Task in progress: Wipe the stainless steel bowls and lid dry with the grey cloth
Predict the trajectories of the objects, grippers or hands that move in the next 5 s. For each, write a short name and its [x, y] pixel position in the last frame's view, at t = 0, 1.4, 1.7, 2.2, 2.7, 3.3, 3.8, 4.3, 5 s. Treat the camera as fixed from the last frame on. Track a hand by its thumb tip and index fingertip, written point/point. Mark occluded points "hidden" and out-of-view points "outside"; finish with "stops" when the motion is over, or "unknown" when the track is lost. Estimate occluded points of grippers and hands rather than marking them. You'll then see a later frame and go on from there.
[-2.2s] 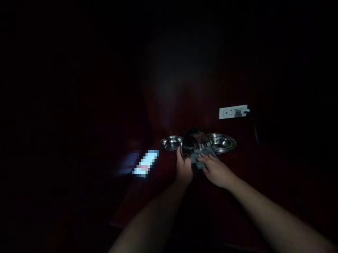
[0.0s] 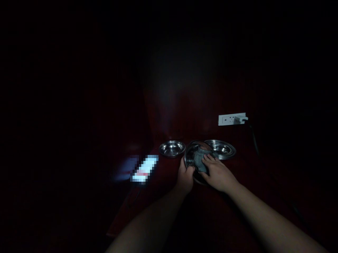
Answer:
deep stainless steel bowl: [201, 162] [200, 158] [208, 162] [205, 162] [195, 154] [198, 156] [199, 157] hidden hidden
grey cloth: [202, 160] [198, 173] [200, 159] [203, 157] [198, 161] [197, 172] [199, 178] [199, 176] [196, 170]
left hand: [193, 167]/[191, 155] [189, 160]/[187, 153] [197, 163]/[196, 154] [196, 166]/[194, 154] [187, 159]/[182, 150] [187, 159]/[185, 151] [187, 159]/[186, 151] unknown
right hand: [200, 172]/[202, 159] [198, 175]/[188, 168] [203, 172]/[192, 158] [203, 168]/[202, 153] [197, 173]/[195, 166] [198, 170]/[193, 171] [197, 178]/[195, 178] [197, 175]/[195, 176] [197, 172]/[190, 161]

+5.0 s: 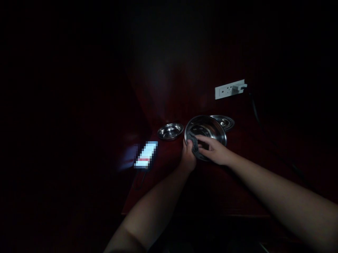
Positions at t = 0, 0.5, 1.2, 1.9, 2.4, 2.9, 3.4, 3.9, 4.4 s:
deep stainless steel bowl: hidden [216, 143] [209, 140] [205, 139] [205, 139] [204, 138] [203, 136] stops
grey cloth: [196, 148] [204, 135] [204, 133] [201, 133] [199, 133] [202, 135] [204, 139] [203, 142] [202, 143]
right hand: [196, 149]/[189, 140] [202, 138]/[201, 128] [202, 137]/[203, 126] [201, 139]/[198, 133] [200, 142]/[195, 134] [203, 141]/[199, 134] [202, 143]/[202, 142] [201, 147]/[201, 146] [201, 148]/[200, 147]

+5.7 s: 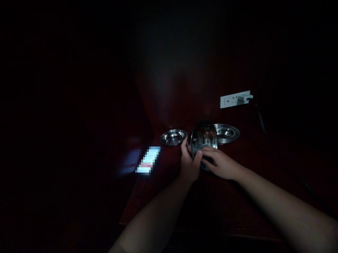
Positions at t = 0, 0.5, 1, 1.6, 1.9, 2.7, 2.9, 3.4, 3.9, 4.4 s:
deep stainless steel bowl: [202, 141] [201, 141] [196, 140] [194, 139] [194, 139] [208, 146] [202, 144] [202, 145] [198, 141] [202, 143]
grey cloth: [206, 158] [204, 159] [200, 158] [200, 159] [200, 158] [210, 142] [232, 131] [203, 144] [202, 156] [198, 153]
left hand: [200, 151]/[188, 137] [195, 151]/[185, 139] [190, 154]/[182, 142] [189, 147]/[180, 138] [189, 146]/[181, 138] [202, 151]/[192, 137] [196, 148]/[188, 138] [195, 148]/[189, 138] [192, 147]/[186, 137] [192, 146]/[187, 136]
right hand: [202, 161]/[197, 160] [201, 163]/[192, 158] [199, 165]/[192, 159] [200, 171]/[190, 151] [202, 165]/[190, 154] [217, 138]/[203, 137] [239, 128]/[229, 124] [208, 156]/[198, 145] [201, 162]/[192, 159] [200, 162]/[191, 153]

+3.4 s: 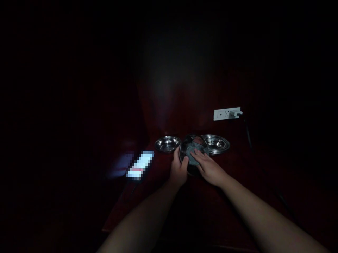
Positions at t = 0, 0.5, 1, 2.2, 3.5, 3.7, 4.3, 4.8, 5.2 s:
deep stainless steel bowl: [193, 154] [190, 150] [194, 152] [200, 157] [198, 156] [198, 157] [197, 156] [195, 153] [197, 153]
grey cloth: [195, 153] [193, 165] [189, 162] [198, 154] [198, 155] [197, 156] [196, 161] [194, 165] [194, 166]
right hand: [199, 165]/[191, 154] [191, 171]/[183, 167] [191, 170]/[183, 161] [196, 163]/[194, 148] [201, 163]/[198, 153] [202, 163]/[198, 155] [199, 164]/[195, 161] [195, 170]/[193, 169] [192, 170]/[189, 169]

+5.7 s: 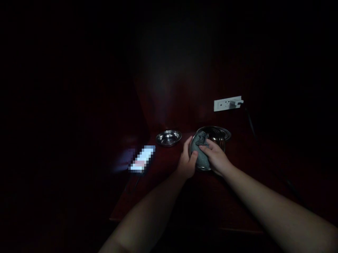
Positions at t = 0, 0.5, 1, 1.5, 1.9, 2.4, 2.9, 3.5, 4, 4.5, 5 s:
deep stainless steel bowl: [208, 149] [205, 148] [201, 147] [204, 146] [208, 152] [203, 149] [197, 145] [191, 141] [192, 140] [194, 144] [195, 144]
grey cloth: [201, 150] [208, 143] [200, 146] [200, 160] [205, 147] [219, 138] [199, 144] [196, 148] [197, 157] [211, 145] [209, 144]
right hand: [199, 146]/[196, 141] [208, 141]/[204, 135] [201, 153]/[202, 148] [193, 161]/[193, 161] [197, 148]/[199, 145] [215, 138]/[218, 134] [210, 153]/[198, 143] [201, 158]/[193, 152] [194, 152]/[191, 156] [215, 134]/[214, 136] [206, 139]/[207, 138]

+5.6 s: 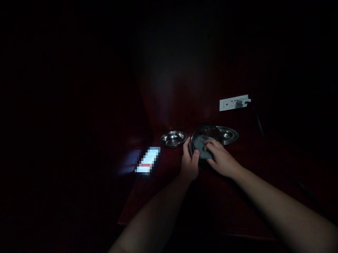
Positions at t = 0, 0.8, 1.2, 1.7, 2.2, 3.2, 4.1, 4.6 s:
grey cloth: [203, 147] [207, 157] [210, 158] [223, 139] [225, 130] [207, 156] [206, 148] [206, 145]
left hand: [196, 149]/[190, 137] [197, 150]/[190, 138] [202, 151]/[194, 138] [205, 153]/[195, 137] [197, 148]/[190, 137] [192, 147]/[185, 137] [207, 154]/[194, 136] [207, 154]/[194, 137]
right hand: [210, 157]/[206, 153] [204, 159]/[201, 162] [204, 152]/[200, 152] [222, 140]/[218, 134] [224, 144]/[218, 127] [203, 159]/[199, 162] [205, 157]/[197, 145] [205, 155]/[199, 142]

